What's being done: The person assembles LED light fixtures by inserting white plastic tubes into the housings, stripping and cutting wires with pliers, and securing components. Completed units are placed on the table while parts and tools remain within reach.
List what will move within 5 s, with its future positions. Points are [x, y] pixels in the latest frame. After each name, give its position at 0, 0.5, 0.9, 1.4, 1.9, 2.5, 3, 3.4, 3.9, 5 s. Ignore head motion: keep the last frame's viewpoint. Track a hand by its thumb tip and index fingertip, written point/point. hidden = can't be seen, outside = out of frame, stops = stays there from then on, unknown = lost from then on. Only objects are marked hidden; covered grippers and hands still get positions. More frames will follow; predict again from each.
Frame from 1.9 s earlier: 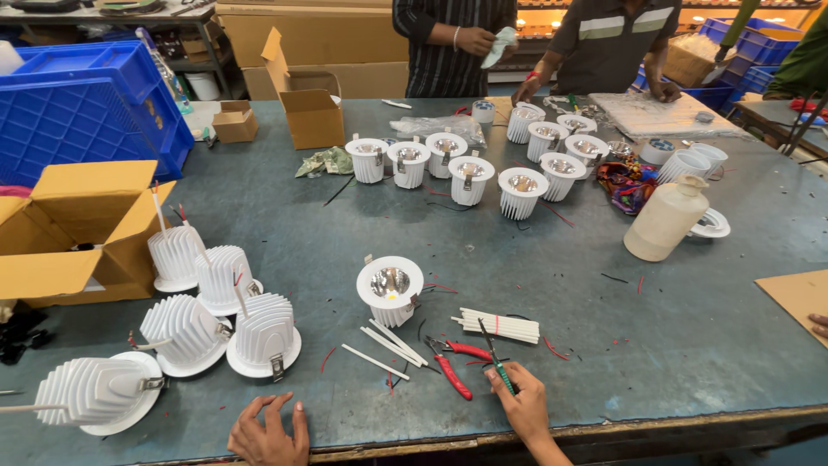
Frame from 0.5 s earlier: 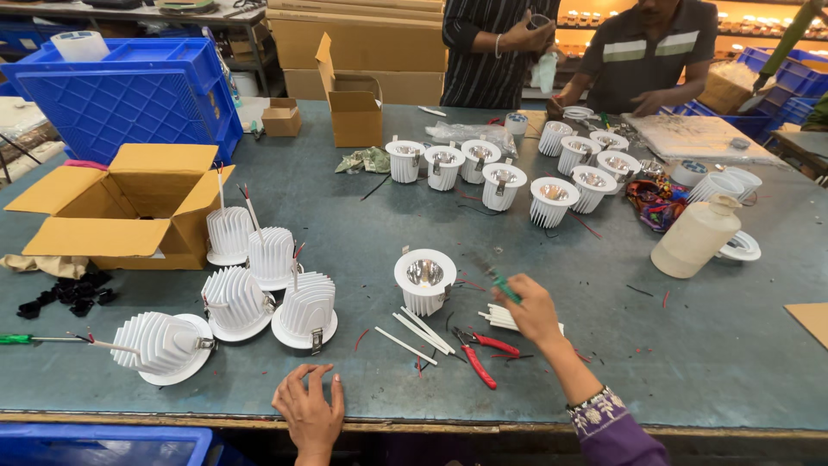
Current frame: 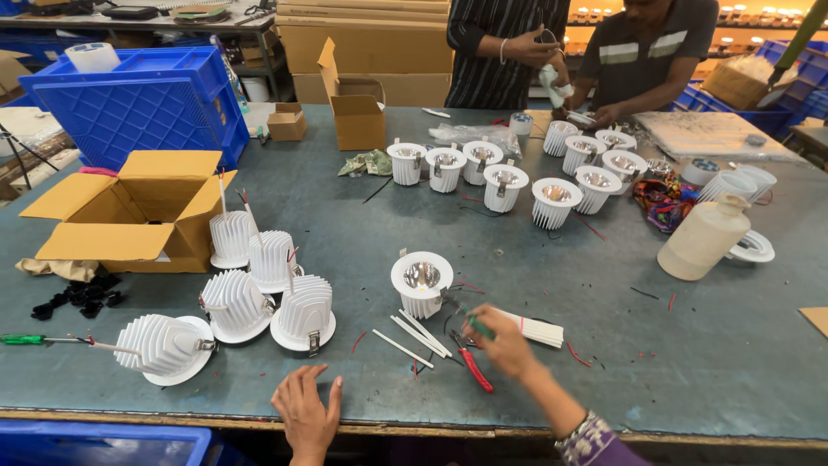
green-handled wire stripper: [471, 318] [427, 402] [435, 399] [435, 389] [429, 385] [434, 375] [431, 379] [431, 379] [434, 379] [560, 241]
left hand: [339, 382]/[323, 368] [386, 366]/[400, 360] [401, 371]/[404, 364] [407, 358]/[411, 354] [360, 340]/[369, 337] [383, 370]/[384, 366] [385, 371]/[386, 369] [384, 371]/[385, 368] [388, 371]/[389, 369] [384, 375]/[385, 375]
right hand: [469, 331]/[469, 330] [430, 413]/[426, 422] [434, 408]/[432, 422] [438, 404]/[437, 416] [440, 401]/[435, 416] [444, 395]/[436, 409] [443, 396]/[434, 410] [440, 395]/[433, 411] [444, 395]/[436, 410] [560, 237]/[549, 257]

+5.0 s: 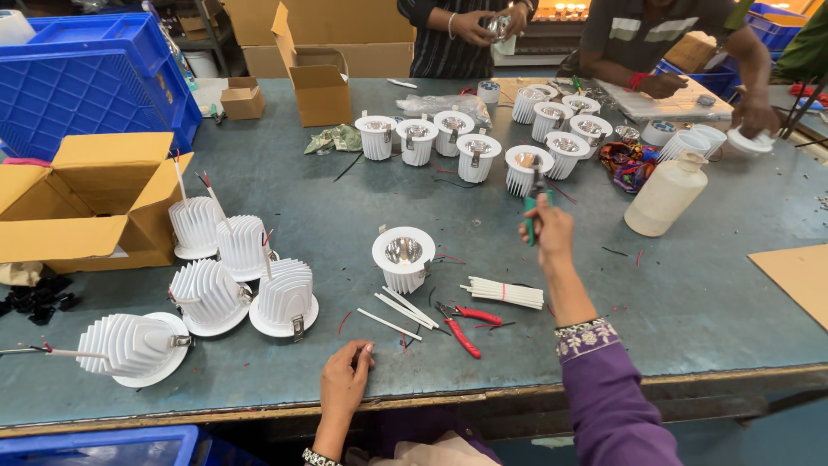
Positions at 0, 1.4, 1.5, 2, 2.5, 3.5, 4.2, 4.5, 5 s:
green-handled wire stripper: [536, 203] [527, 265] [538, 257] [548, 202] [536, 231] [501, 317] [516, 323] [518, 312] [479, 315]
white finned LED housing with wires: [404, 259] [404, 259] [404, 259] [404, 259] [404, 259] [404, 259] [406, 246] [400, 271] [410, 394]
left hand: [369, 348]/[370, 348] [370, 346]/[370, 347] [370, 347]/[370, 347] [362, 347]/[357, 343] [348, 334]/[339, 327] [367, 339]/[350, 325] [431, 264]/[378, 239] [405, 276]/[365, 267] [406, 349]/[408, 327]
right hand: [535, 199]/[525, 221] [532, 268]/[527, 286] [550, 256]/[543, 276] [563, 202]/[555, 221] [541, 232]/[535, 241] [506, 322]/[497, 341] [514, 328]/[504, 343] [518, 313]/[507, 330] [485, 328]/[478, 327]

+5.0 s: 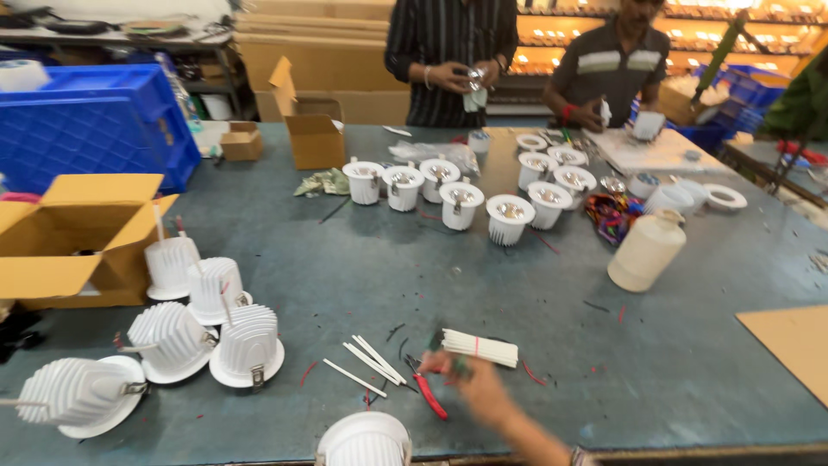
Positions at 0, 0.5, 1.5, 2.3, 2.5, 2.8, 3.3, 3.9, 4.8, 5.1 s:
green-handled wire stripper: [444, 356] [407, 364] [439, 364] [469, 363] stops
white finned LED housing with wires: [365, 444] [365, 432] [317, 420] [316, 395] [315, 395] [315, 393] [350, 383] [356, 389] stops
thin white plastic tube: hidden hidden hidden [365, 337] [365, 337] [360, 324] [467, 334] [445, 372] [438, 375] [436, 378]
left hand: [358, 396]/[368, 369] [372, 414]/[368, 381] [342, 440]/[277, 403] [342, 413]/[279, 381] [342, 415]/[277, 383] [342, 413]/[279, 382] [373, 403]/[321, 365] [350, 378]/[341, 351] [320, 392]/[320, 385] [341, 413]/[336, 405]
right hand: [448, 371]/[440, 370] [393, 397]/[383, 393] [448, 388]/[449, 369] [367, 378]/[369, 368] [366, 370]/[373, 362] [387, 349]/[391, 345] [445, 357]/[442, 352] [427, 399]/[428, 394] [423, 404]/[426, 399] [422, 405]/[425, 398]

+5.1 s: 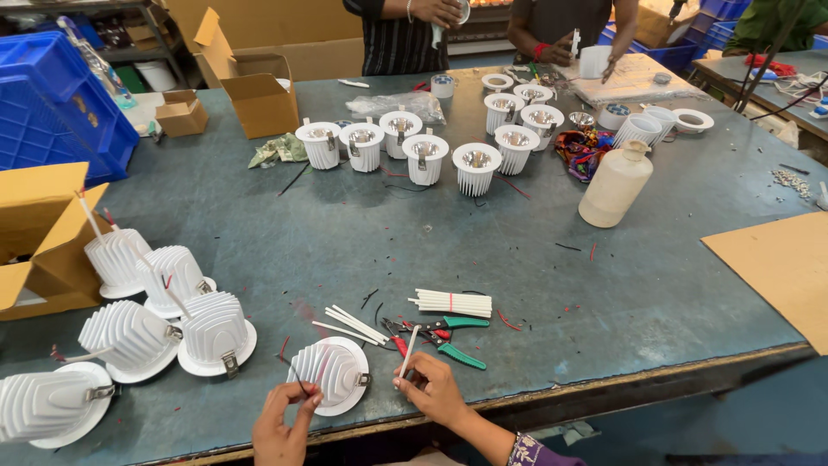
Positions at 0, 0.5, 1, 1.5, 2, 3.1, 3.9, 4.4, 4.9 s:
thin white plastic tube: [408, 355] [404, 364] [403, 365] [403, 364] [402, 362] [424, 389] [442, 397] [458, 345] [439, 314]
left hand: [316, 400]/[310, 392] [308, 395]/[307, 389] [302, 387]/[304, 372] [327, 390]/[336, 376] [363, 414]/[362, 406] [367, 421]/[365, 416] [361, 421]/[367, 408] [358, 411]/[366, 399] [357, 408]/[362, 399]
right hand: [397, 382]/[400, 375] [396, 390]/[399, 382] [397, 393]/[401, 386] [396, 391]/[400, 384] [392, 388]/[398, 381] [386, 420]/[382, 413] [395, 419]/[394, 409] [424, 370]/[415, 365] [417, 351]/[406, 350]

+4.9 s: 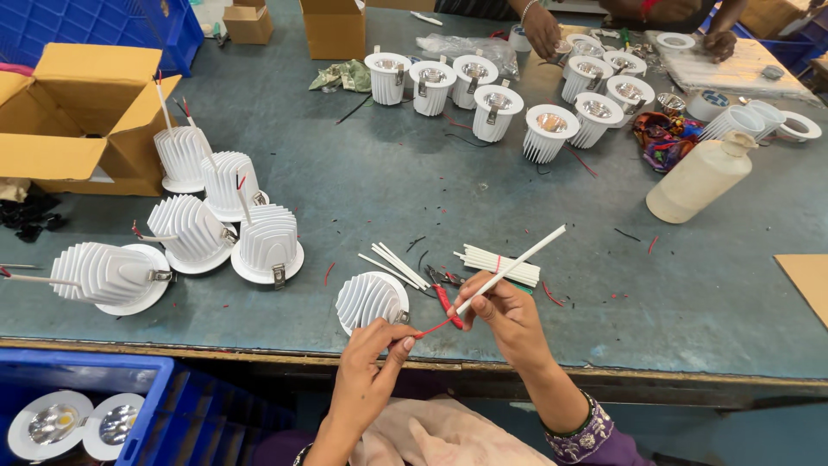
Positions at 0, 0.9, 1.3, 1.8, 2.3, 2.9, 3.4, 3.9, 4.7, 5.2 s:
thin white plastic tube: [511, 267] [478, 332] [466, 335] [448, 339] [445, 343] [366, 330] [356, 310] [333, 331] [346, 341] [346, 338]
left hand: [411, 341]/[415, 334] [410, 343]/[411, 333] [407, 347]/[411, 327] [403, 348]/[391, 302] [362, 338]/[366, 320] [354, 332]/[341, 304] [355, 332]/[346, 307] [343, 331]/[335, 321] [363, 335]/[348, 331] [356, 333]/[353, 325]
right hand: [477, 299]/[464, 296] [432, 342]/[429, 333] [424, 344]/[421, 334] [413, 344]/[412, 335] [405, 349]/[404, 337] [352, 338]/[353, 324] [358, 330]/[360, 316] [371, 350]/[374, 273] [370, 343]/[383, 279] [370, 341]/[382, 278]

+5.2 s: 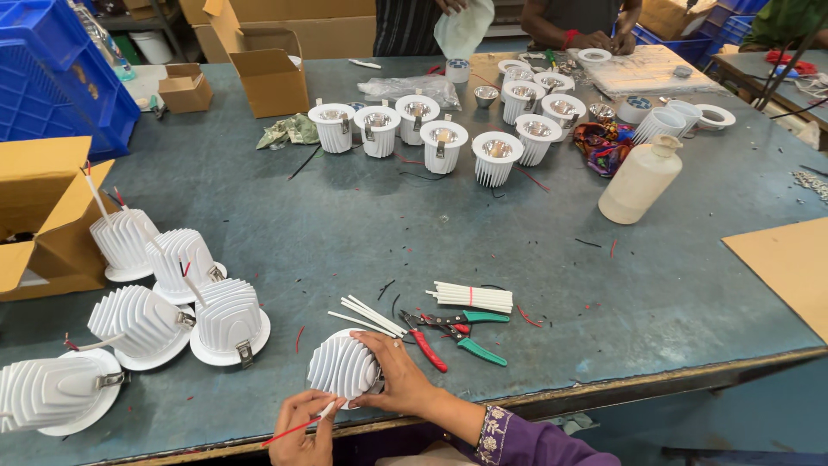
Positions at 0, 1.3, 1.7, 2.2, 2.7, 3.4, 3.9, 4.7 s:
white finned LED housing with wires: [347, 366] [334, 401] [339, 394] [345, 407] [341, 397] [348, 401] [350, 385] [349, 405]
thin white plastic tube: [327, 409] [322, 401] [325, 395] [330, 389] [333, 384] hidden hidden hidden
left hand: [337, 402]/[333, 394] [318, 409]/[315, 397] [325, 403]/[316, 399] [334, 398]/[322, 388] [338, 397]/[332, 388] [335, 381]/[332, 357] [388, 399]/[390, 387] [355, 378]/[358, 370]
right hand: [353, 407]/[358, 338] [339, 397]/[328, 377] [319, 409]/[317, 403] [326, 399]/[325, 393] [368, 420]/[365, 367] [424, 384]/[427, 355] [453, 376]/[463, 343] [429, 371]/[436, 339]

